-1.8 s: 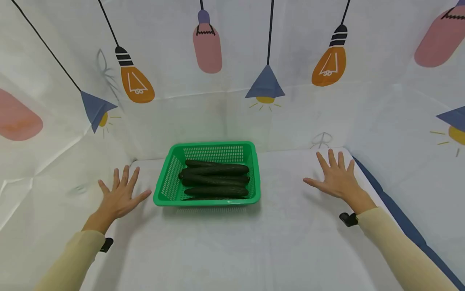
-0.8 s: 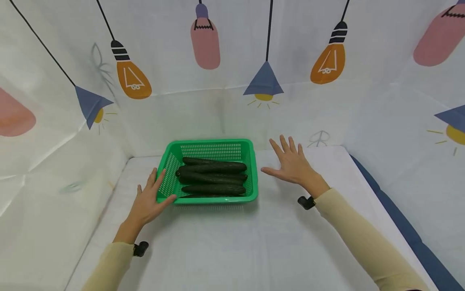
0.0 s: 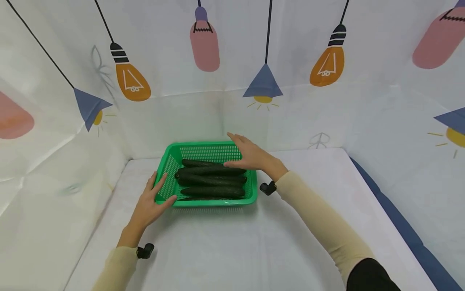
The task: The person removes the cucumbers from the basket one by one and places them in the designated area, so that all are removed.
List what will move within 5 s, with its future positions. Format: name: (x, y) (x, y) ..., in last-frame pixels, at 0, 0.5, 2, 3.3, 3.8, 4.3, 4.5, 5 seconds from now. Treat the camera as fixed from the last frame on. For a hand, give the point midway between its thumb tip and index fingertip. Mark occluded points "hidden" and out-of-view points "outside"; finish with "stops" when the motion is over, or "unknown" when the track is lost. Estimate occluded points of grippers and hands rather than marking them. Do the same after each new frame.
dark green cucumber: (212, 171) (212, 171) (211, 170) (211, 172) (213, 157) (216, 149) (224, 146) (254, 142)
right hand: (226, 148) (211, 153) (213, 170) (214, 171) (220, 157) (227, 149) (237, 146) (268, 141)

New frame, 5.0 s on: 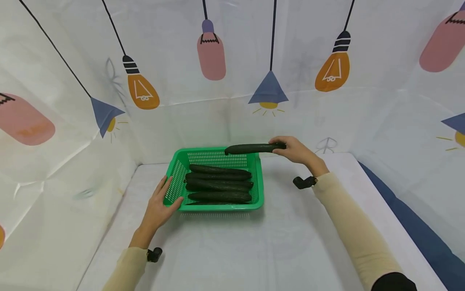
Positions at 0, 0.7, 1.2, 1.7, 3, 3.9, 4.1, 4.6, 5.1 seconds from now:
dark green cucumber: (258, 148) (290, 150) (295, 161) stops
right hand: (272, 147) (306, 151) (310, 160) (305, 165) (304, 162) (280, 151) (265, 153) (231, 155) (217, 164)

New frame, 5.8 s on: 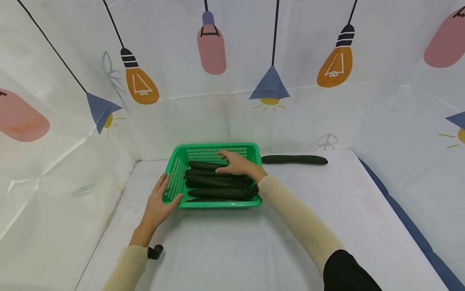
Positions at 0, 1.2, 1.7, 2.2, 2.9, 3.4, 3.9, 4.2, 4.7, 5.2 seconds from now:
dark green cucumber: (217, 182) (217, 182) (217, 182) (209, 175) (215, 167) (246, 151) (277, 147) (286, 149) (296, 154) (295, 163)
right hand: (215, 163) (213, 183) (214, 184) (208, 176) (216, 166) (249, 151) (280, 146) (290, 149) (299, 154) (297, 163)

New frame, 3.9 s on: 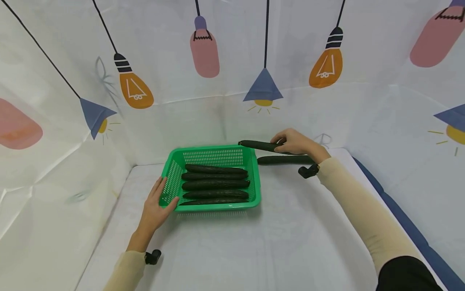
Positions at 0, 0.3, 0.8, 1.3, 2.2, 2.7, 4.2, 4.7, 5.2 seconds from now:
dark green cucumber: (271, 147) (281, 149) (290, 154) (289, 163) (289, 168) stops
right hand: (275, 147) (284, 149) (293, 154) (292, 163) (288, 169) (289, 165) (224, 157) (214, 168) (212, 179)

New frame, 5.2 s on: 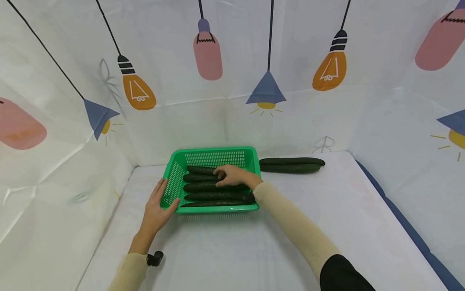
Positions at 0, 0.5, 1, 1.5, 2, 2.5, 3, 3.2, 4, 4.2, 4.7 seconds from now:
dark green cucumber: (217, 187) (217, 187) (217, 187) (217, 187) (216, 188) (215, 189) (215, 189) (214, 187) (213, 178) (217, 174) (226, 165)
right hand: (213, 181) (214, 186) (217, 186) (217, 188) (215, 187) (214, 191) (212, 188) (210, 188) (213, 179) (217, 175) (234, 165)

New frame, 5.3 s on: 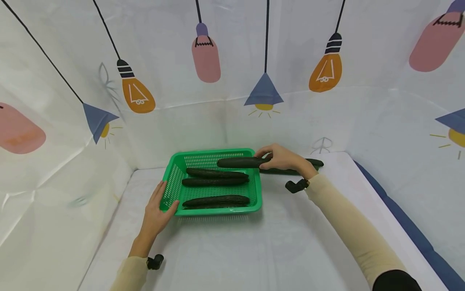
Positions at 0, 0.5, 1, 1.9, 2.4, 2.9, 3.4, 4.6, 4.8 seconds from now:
dark green cucumber: (256, 162) (281, 166) (297, 167) (293, 177) stops
right hand: (258, 163) (283, 166) (300, 169) (295, 179) (295, 176) (295, 175) (283, 162) (211, 172) (207, 177)

